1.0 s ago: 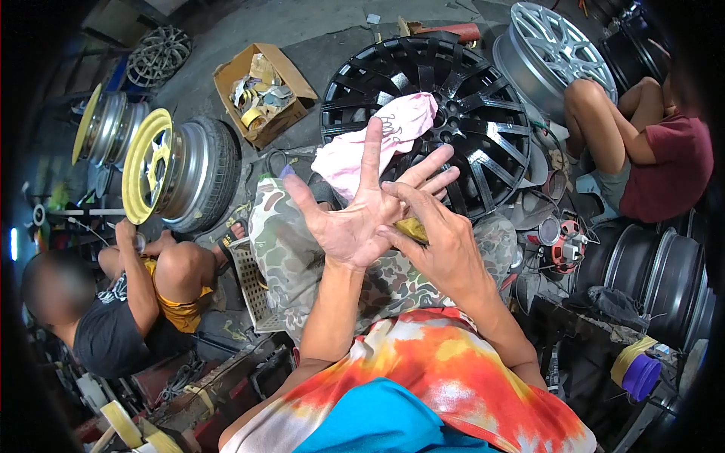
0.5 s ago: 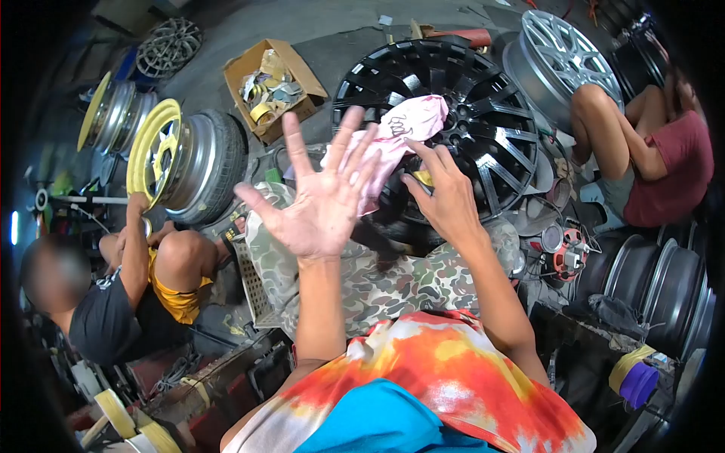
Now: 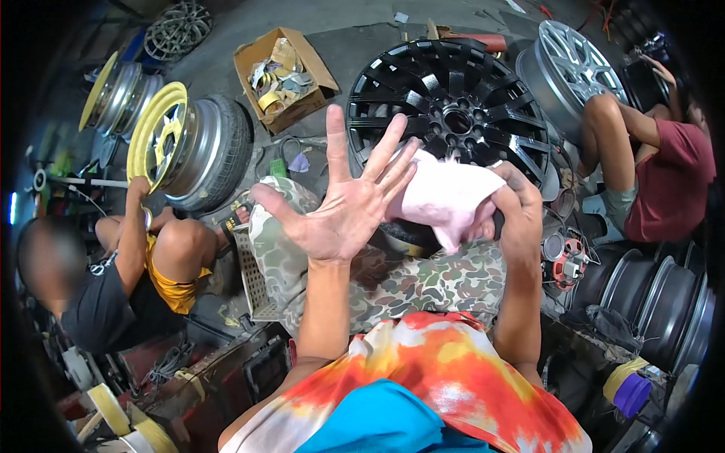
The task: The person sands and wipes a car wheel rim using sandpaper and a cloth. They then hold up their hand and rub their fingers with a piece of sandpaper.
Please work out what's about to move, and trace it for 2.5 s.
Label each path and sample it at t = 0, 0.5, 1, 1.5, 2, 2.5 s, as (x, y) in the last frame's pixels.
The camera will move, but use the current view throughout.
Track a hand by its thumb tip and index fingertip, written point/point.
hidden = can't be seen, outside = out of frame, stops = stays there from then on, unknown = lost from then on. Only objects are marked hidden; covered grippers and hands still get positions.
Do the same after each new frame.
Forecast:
pink cloth: (444, 195) (385, 199) (454, 95) (457, 107) stops
yellow sandpaper piece: (457, 150) (478, 110) (501, 61) (429, 217) (412, 225) (415, 226)
left hand: (248, 189)/(328, 100) (270, 183)/(362, 104) (233, 177)/(305, 89) (271, 158)/(357, 91) (278, 171)/(370, 94) unknown
right hand: (490, 179)/(478, 187) (380, 222)/(379, 201) (473, 39)/(487, 19) (406, 204)/(402, 173) (395, 219)/(387, 176) (398, 217)/(393, 182)

